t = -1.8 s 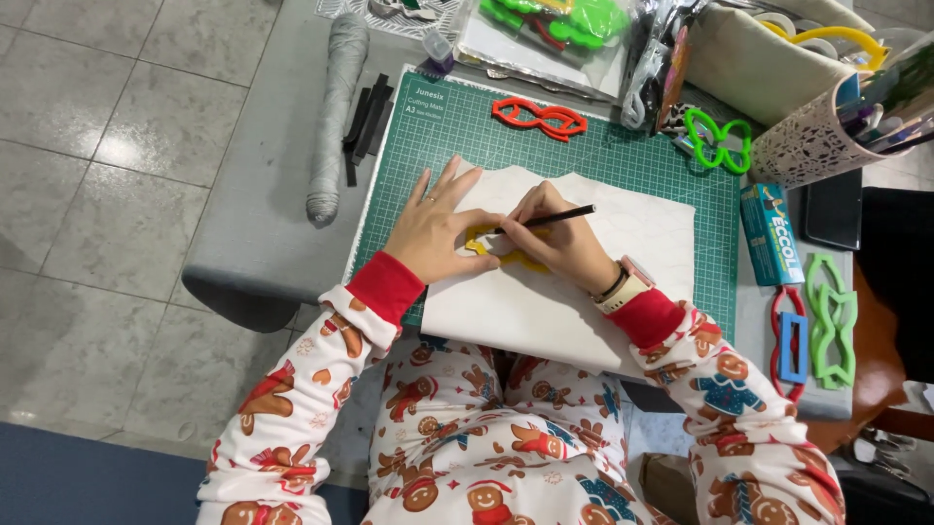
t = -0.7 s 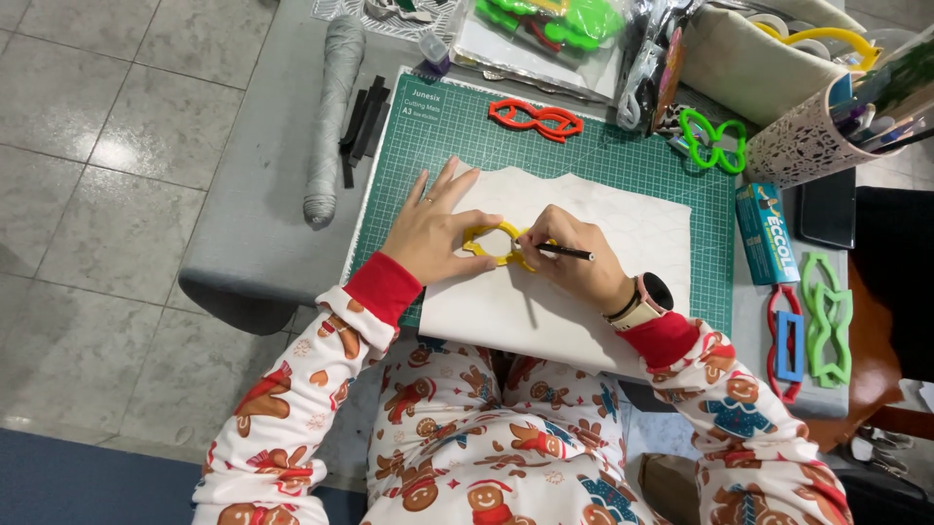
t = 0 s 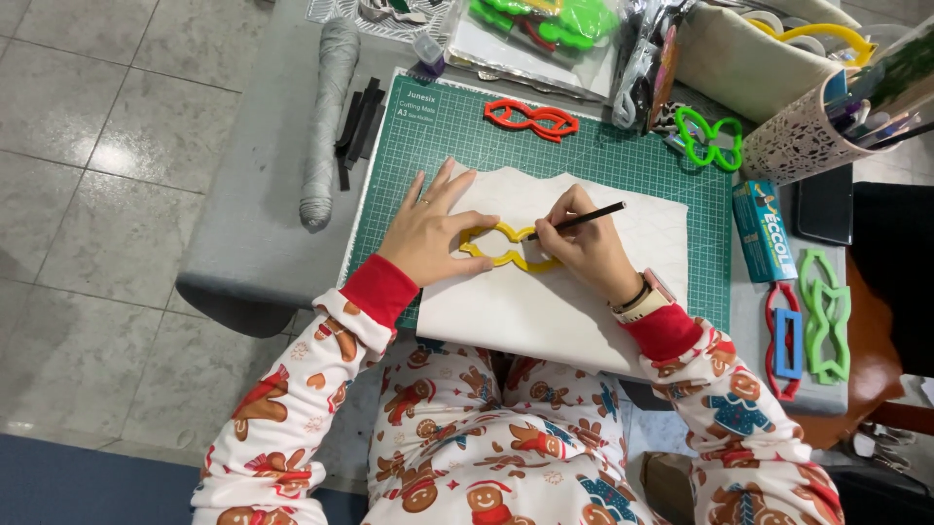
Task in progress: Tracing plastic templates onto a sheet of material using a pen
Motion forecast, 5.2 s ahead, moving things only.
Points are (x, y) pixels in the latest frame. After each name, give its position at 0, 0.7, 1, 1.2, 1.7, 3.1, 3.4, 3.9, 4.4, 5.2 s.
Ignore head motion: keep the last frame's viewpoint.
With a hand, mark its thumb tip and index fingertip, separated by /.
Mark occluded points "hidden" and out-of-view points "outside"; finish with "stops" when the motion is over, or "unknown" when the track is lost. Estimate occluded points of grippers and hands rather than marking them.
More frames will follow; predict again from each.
yellow plastic bow template: (512, 245) (513, 246) (513, 247) (513, 247) (513, 245) (515, 248) (518, 253) (508, 269) stops
black pencil: (575, 220) (598, 229) (597, 237) (591, 231) (575, 228) (603, 254) (602, 259) (595, 276) stops
left hand: (494, 267)/(495, 223) (494, 267)/(494, 223) (495, 266)/(494, 222) (495, 266)/(494, 223) (495, 266)/(494, 221) (496, 270)/(499, 221) (496, 306)/(485, 204) (493, 303)/(480, 239) (491, 293)/(480, 245) (489, 295)/(478, 247)
right hand: (537, 225)/(556, 224) (560, 235)/(581, 231) (559, 241)/(578, 238) (549, 238)/(569, 235) (537, 237)/(553, 234) (567, 272)/(564, 234) (563, 274)/(566, 245) (553, 290)/(557, 262) (551, 295)/(554, 263) (547, 295)/(551, 266)

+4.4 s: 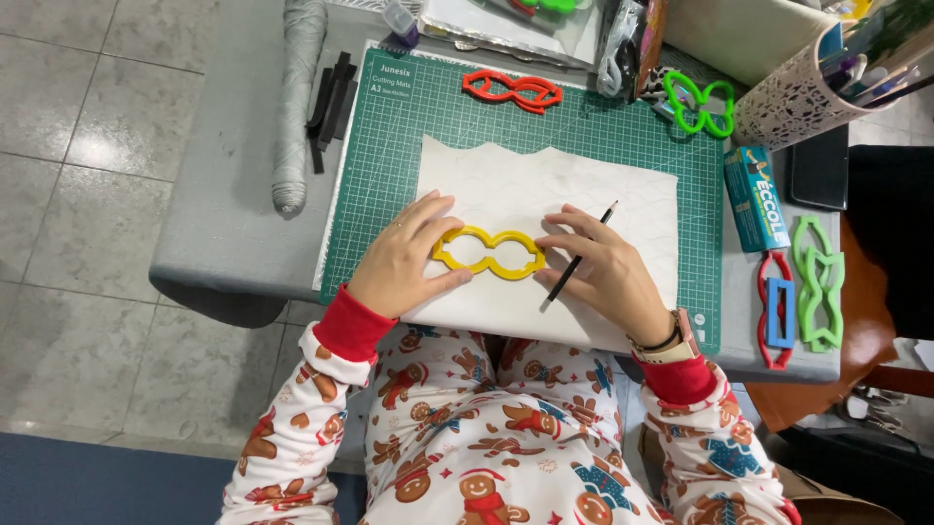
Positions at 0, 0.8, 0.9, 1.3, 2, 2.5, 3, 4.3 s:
black pencil: (579, 257) (577, 257) (576, 257) (576, 255) (518, 209) (493, 239) (488, 239) (524, 210)
right hand: (534, 275)/(537, 243) (531, 276)/(534, 245) (531, 276)/(534, 246) (531, 277)/(534, 248) (485, 225)/(494, 215) (455, 241)/(477, 235) (449, 249)/(467, 241) (496, 238)/(506, 227)

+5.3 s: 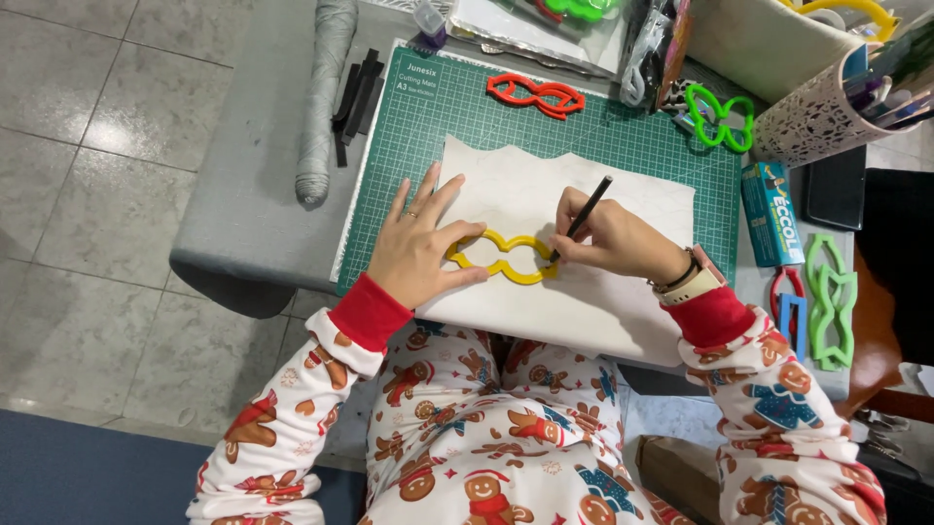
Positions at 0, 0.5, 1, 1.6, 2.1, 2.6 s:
black pencil: (581, 217) (548, 249) (521, 243) (534, 245) (554, 260) (575, 245)
right hand: (549, 243)/(561, 233) (511, 254)/(521, 238) (489, 251)/(505, 242) (503, 249)/(518, 239) (523, 261)/(542, 252) (539, 249)/(559, 244)

